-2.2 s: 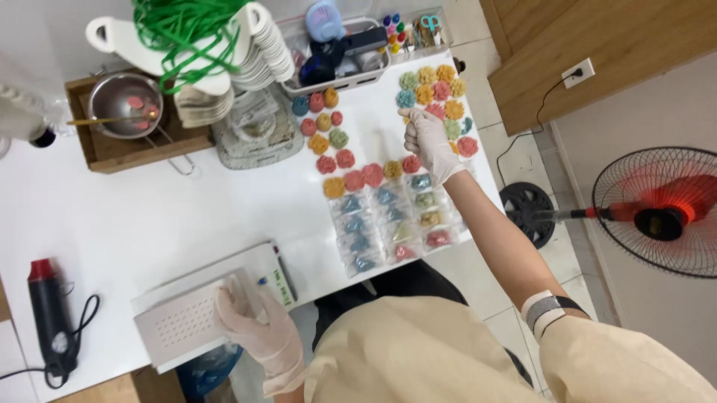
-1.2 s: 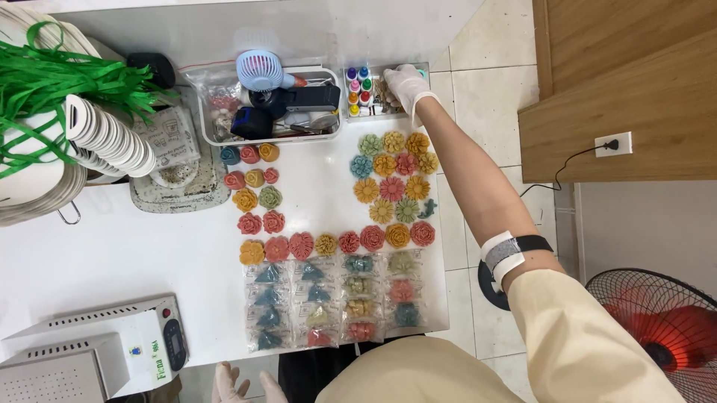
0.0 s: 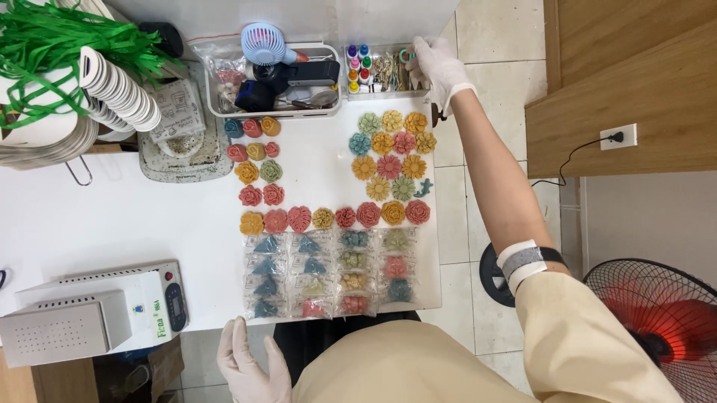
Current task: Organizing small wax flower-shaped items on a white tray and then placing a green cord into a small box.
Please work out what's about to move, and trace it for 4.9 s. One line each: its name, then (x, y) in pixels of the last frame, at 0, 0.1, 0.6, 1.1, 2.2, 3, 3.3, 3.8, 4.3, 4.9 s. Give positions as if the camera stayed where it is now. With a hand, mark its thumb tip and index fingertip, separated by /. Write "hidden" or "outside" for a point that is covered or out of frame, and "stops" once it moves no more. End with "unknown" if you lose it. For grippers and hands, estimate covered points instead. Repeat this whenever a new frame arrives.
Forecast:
left hand: (268, 339)/(237, 320) (274, 324)/(253, 302) outside/(232, 386) outside (240, 225)/(224, 204) (237, 229)/(221, 209) (235, 230)/(219, 210) (234, 230)/(219, 211) (237, 232)/(221, 213) (240, 233)/(223, 213)
right hand: (417, 39)/(408, 54) (432, 48)/(419, 56) (481, 214)/(468, 206) (393, 262)/(384, 254) (332, 252)/(332, 239) (304, 237)/(304, 220) (297, 248)/(296, 231) (343, 198)/(357, 183) (374, 152)/(377, 122) (359, 153)/(362, 126)

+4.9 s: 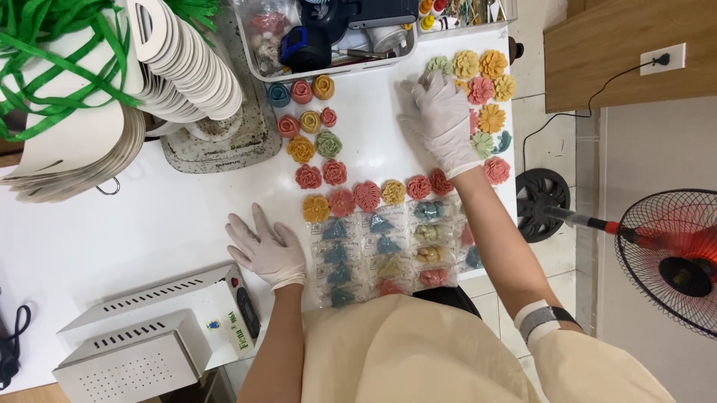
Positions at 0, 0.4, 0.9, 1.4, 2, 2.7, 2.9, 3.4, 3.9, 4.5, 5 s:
blue wax flower: (426, 96) (426, 98) (410, 100) (349, 90) stops
orange layered wax flower: hidden hidden hidden hidden hidden (453, 93) (439, 103) (353, 119) stops
right hand: (402, 115)/(407, 81) (425, 119)/(430, 79) (404, 113)/(410, 82) (337, 107)/(362, 75) (384, 101)/(412, 82) (438, 102)/(466, 84) (418, 115)/(448, 91) (342, 132)/(360, 106) (343, 136)/(360, 102) (344, 135)/(359, 102) (349, 138)/(372, 98)

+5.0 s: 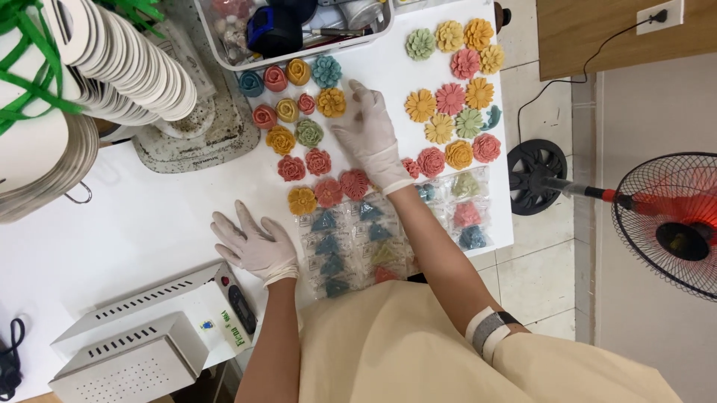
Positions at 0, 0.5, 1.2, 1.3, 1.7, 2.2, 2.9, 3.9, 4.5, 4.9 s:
green wax flower: (420, 44) (422, 45) (357, 67) stops
pink layered wax flower: (465, 63) (465, 63) (465, 63) (465, 63) (465, 63) (462, 64) (365, 97) (359, 97) stops
yellow layered wax flower: (449, 36) (449, 36) (449, 36) (449, 36) (449, 36) (449, 36) (449, 36) (441, 37) (384, 57) (383, 58)
right hand: (332, 122)/(354, 78) (419, 70)/(436, 26) (350, 83)/(373, 52) (346, 83)/(370, 52) (414, 75)/(439, 49) (444, 75)/(475, 52) (352, 103)/(370, 76) (435, 55)/(454, 22) (384, 74)/(399, 33) (442, 51)/(451, 25)

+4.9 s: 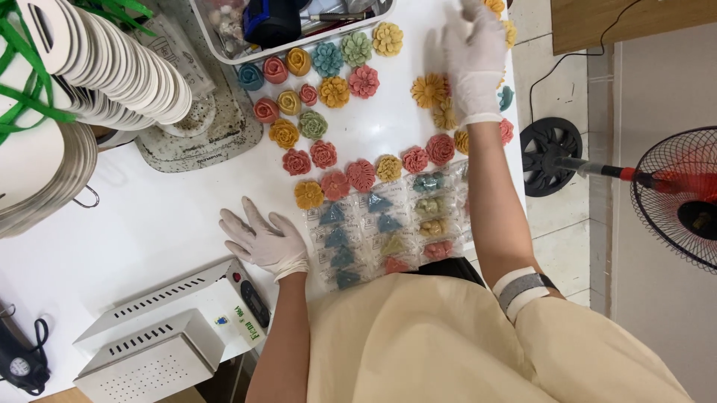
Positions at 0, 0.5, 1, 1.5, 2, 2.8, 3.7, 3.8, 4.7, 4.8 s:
orange layered wax flower: (494, 7) (484, 14) (412, 65) (394, 77) (391, 74) (391, 74) (391, 74) (391, 74) (395, 68) (398, 70)
yellow layered wax flower: (509, 34) (509, 34) (509, 34) (509, 34) (503, 35) (431, 51) (419, 60) stops
right hand: (450, 29)/outside (467, 26)/(501, 3) (397, 83)/(424, 47) (385, 94)/(406, 54) (494, 43)/(520, 15) (419, 70)/(432, 31) (415, 76)/(422, 36) (418, 64)/(426, 28) (325, 102)/(323, 58) (328, 101)/(328, 58)

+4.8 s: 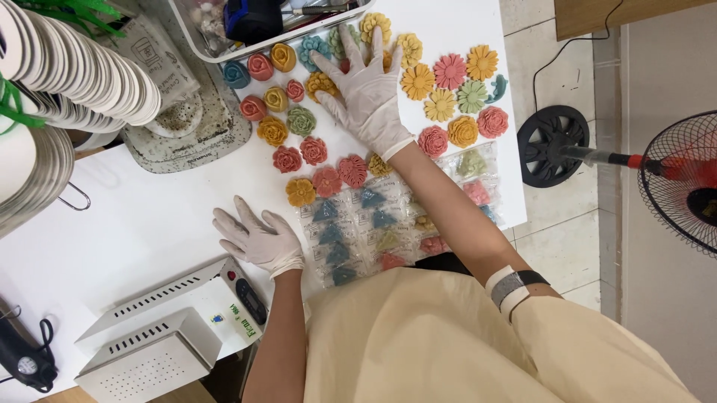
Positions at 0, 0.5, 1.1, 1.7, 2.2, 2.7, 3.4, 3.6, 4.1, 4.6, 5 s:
right hand: (315, 96)/(312, 51) (325, 93)/(324, 48) (314, 109)/(325, 40) (307, 96)/(327, 29) (342, 130)/(373, 80) (350, 143)/(376, 93) (383, 258)/(378, 227) (387, 265)/(385, 237) (391, 269)/(395, 241) (391, 253)/(394, 226) (409, 126)/(436, 79)

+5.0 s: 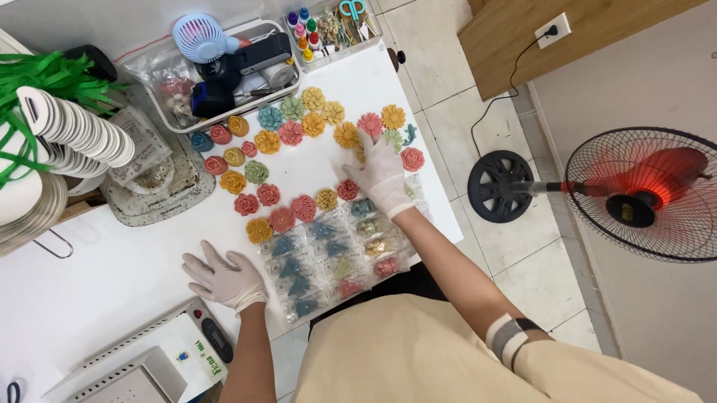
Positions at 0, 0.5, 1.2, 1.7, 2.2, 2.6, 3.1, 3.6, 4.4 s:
orange wax daisy: (346, 134) (347, 142) (345, 90) (340, 88) stops
pink wax daisy: (370, 124) (370, 124) (370, 124) (370, 124) (371, 123) (369, 86) (365, 82) stops
orange wax daisy: (392, 116) (392, 116) hidden hidden hidden hidden hidden (395, 112) (385, 73)
right hand: (345, 169)/(361, 131) (344, 155)/(351, 123) (354, 101)/(337, 72) (351, 99)/(332, 69) (361, 138)/(373, 109) (366, 101)/(370, 64) (363, 100)/(362, 63) (385, 129)/(402, 101) (374, 96)/(384, 60)

